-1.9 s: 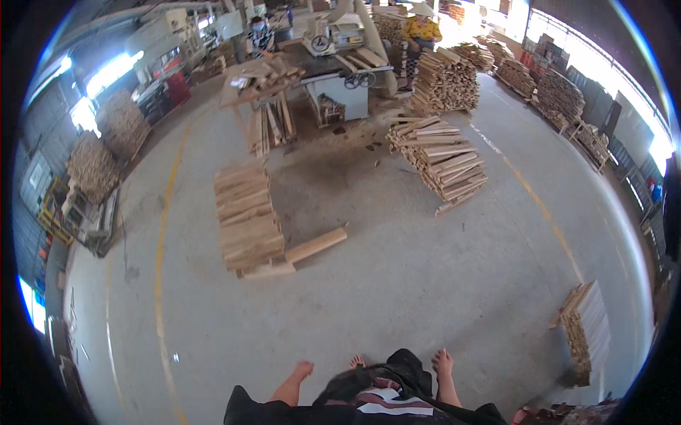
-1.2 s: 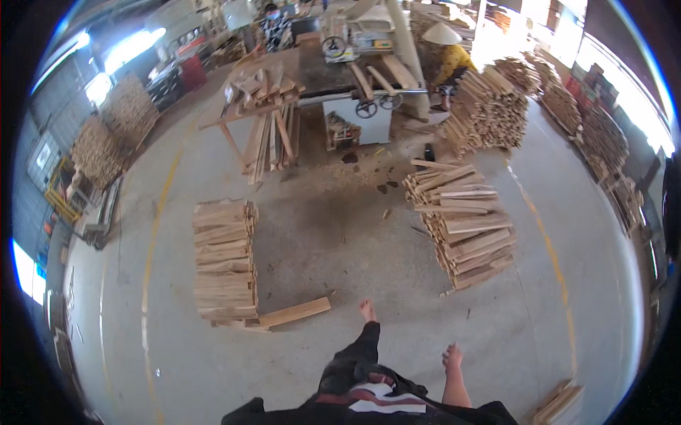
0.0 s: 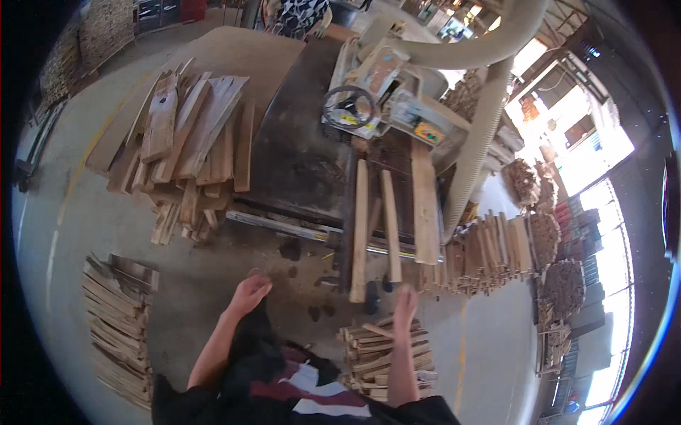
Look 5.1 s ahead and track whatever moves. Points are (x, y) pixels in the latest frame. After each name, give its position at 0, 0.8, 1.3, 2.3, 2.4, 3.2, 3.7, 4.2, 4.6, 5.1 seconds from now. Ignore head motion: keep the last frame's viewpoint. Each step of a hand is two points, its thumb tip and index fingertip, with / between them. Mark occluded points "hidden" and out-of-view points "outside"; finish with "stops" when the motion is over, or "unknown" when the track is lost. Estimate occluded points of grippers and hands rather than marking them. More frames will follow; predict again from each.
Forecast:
metal dust cover with ribbed hose attached: hidden (344, 41) (344, 41) hidden hidden (367, 52) (373, 58) (373, 61) (373, 69) (374, 72)
left hand: (268, 287)/(268, 284) (300, 137)/(298, 134) (299, 144)/(298, 139) (291, 141)/(291, 140) (291, 140)/(289, 140) (287, 139)/(286, 140) (286, 142)/(286, 142) (286, 142)/(287, 142) stops
right hand: (404, 291)/(401, 289) (386, 27)/(389, 18) (373, 66)/(363, 55) (367, 62)/(362, 57) (366, 64)/(362, 60) (360, 75)/(352, 72) (369, 76)/(364, 80) (376, 79)/(370, 85) (373, 88)/(380, 96) (369, 81)/(385, 79)

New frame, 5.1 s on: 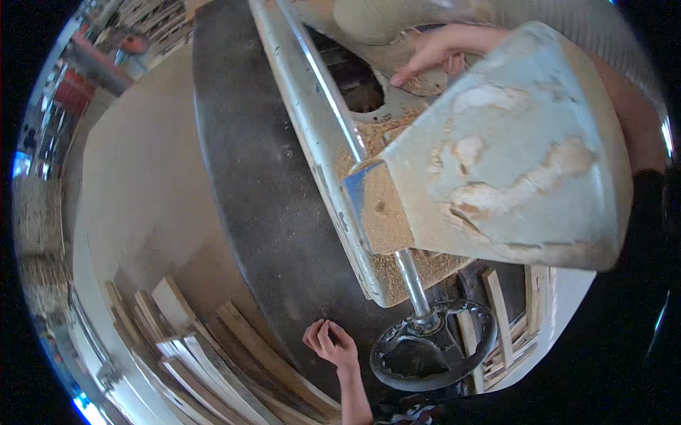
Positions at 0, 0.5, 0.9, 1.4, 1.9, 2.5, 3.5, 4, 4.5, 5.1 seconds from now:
metal dust cover with ribbed hose attached: (392, 58) (384, 54) (357, 68) (363, 80) hidden hidden hidden hidden hidden hidden
left hand: (331, 324)/(329, 323) (330, 322)/(327, 321) (335, 319)/(332, 320) (334, 312)/(331, 315) (346, 315)/(342, 312) (351, 317)/(340, 308) (346, 317)/(332, 311) (351, 319)/(339, 313) stops
right hand: (387, 83)/(402, 35) (398, 112)/(390, 65) (410, 113)/(377, 82) (549, 47)/(518, 17) (469, 356)/(479, 343) (461, 349)/(469, 340) (455, 350)/(466, 338) stops

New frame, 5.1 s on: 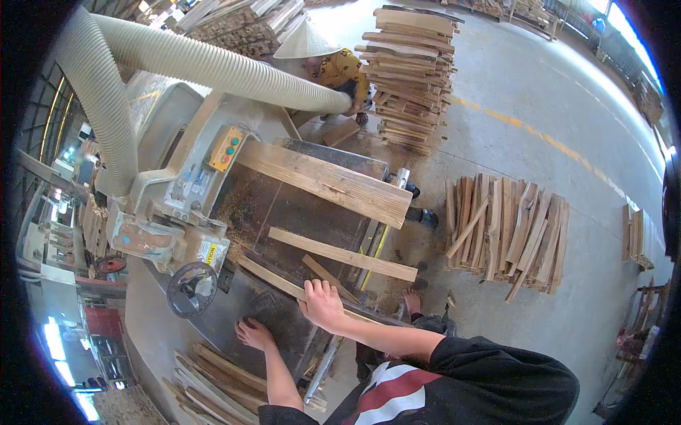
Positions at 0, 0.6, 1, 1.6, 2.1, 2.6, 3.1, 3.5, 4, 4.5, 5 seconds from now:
right hand: (302, 301)/(310, 287) (303, 301)/(311, 287) (303, 302)/(310, 286) (302, 302)/(310, 286) (303, 301)/(310, 285) (296, 301)/(304, 283) (354, 229)/(347, 223) (387, 151)/(390, 152) (412, 220)/(417, 221) (405, 216)/(408, 219) (422, 208)/(426, 200)

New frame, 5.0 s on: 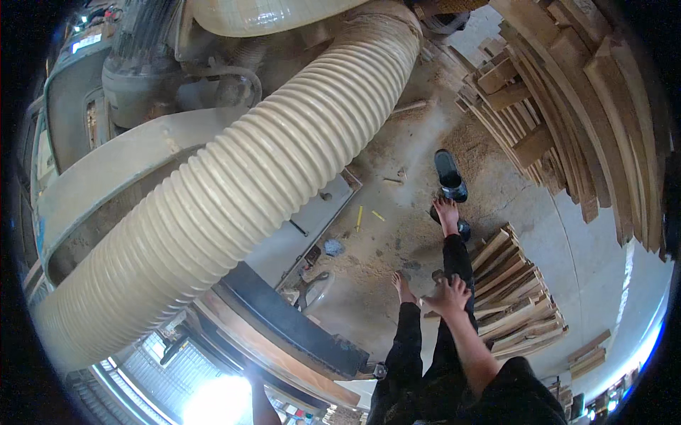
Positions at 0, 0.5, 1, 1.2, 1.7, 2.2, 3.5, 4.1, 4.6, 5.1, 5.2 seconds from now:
pale narrow wooden strip: (282, 373) (282, 373) (282, 373) (282, 373) (282, 373) (282, 373) (282, 373) (282, 373) (282, 373) (282, 373) (252, 357)
left hand: (244, 354)/(254, 362) (247, 353)/(252, 366) (244, 352)/(251, 362) (240, 353)/(251, 362) (246, 352)/(252, 368) (246, 353)/(246, 366) (257, 354)/(258, 353) (258, 350)/(246, 343) (237, 339)/(228, 330) (252, 357)/(245, 346) (265, 356)/(251, 347)
right hand: (427, 295)/(444, 278) (441, 300)/(454, 288) (446, 291)/(457, 288) (448, 288)/(457, 287) (448, 287)/(456, 286) (446, 287)/(455, 288) (448, 290)/(455, 284) (415, 342)/(421, 334) (274, 380)/(275, 372) (297, 368)/(299, 362) (305, 369)/(307, 364)

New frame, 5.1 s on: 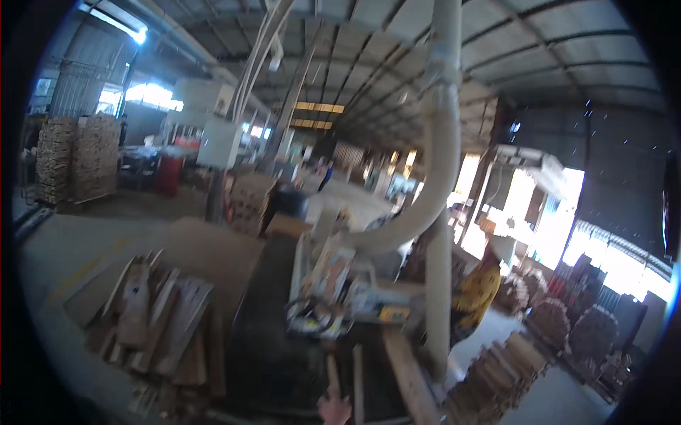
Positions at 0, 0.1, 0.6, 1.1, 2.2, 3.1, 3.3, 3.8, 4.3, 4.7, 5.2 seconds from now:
pale narrow wooden strip: (217, 351) (217, 351) (217, 351) (217, 351) (247, 361) (272, 378) (284, 387) (297, 398) (256, 393) (258, 394) (250, 389)
long narrow wooden strip: (334, 391) (334, 391) (339, 418) (341, 418) (341, 410) (341, 410) (341, 410) (341, 410) (340, 408) (320, 408) (260, 391)
left hand: (339, 393)/(329, 387) (348, 402)/(330, 392) (351, 404)/(331, 390) (267, 386)/(259, 370) (243, 369)/(254, 364) (278, 393)/(280, 398) (287, 398)/(290, 403) (291, 410)/(307, 423) outside/(248, 416) outside/(254, 417) outside/(244, 406)
right hand: outside/(363, 424) outside outside outside (299, 407)/(296, 404) outside/(295, 419) outside outside outside outside (307, 388)/(303, 389)

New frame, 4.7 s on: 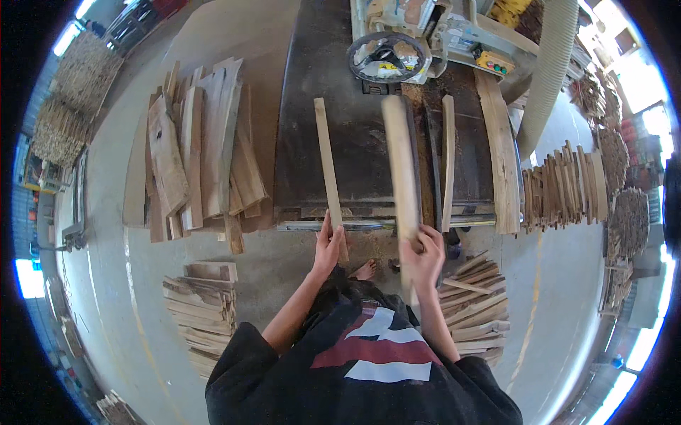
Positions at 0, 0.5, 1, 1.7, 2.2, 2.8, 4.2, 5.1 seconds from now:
pale narrow wooden strip: (330, 178) (319, 164) (317, 159) (319, 157) (317, 161) (305, 196) (311, 194) (311, 194)
long narrow wooden strip: (405, 197) (332, 169) (323, 168) (324, 165) (325, 168) (320, 196) stops
left hand: (339, 227)/(329, 211) (337, 226)/(316, 199) (310, 228)/(296, 214) (307, 230)/(292, 217) (309, 226)/(298, 212) (320, 239)/(310, 223) (305, 281)/(304, 276) (292, 307)/(297, 318)
right hand: (407, 242)/(415, 233) (388, 163)/(384, 162) (483, 90)/(488, 89) (489, 75)/(498, 73) (445, 131)/(440, 128) (335, 238)/(336, 240) (377, 284)/(379, 282) (407, 302)/(404, 303)

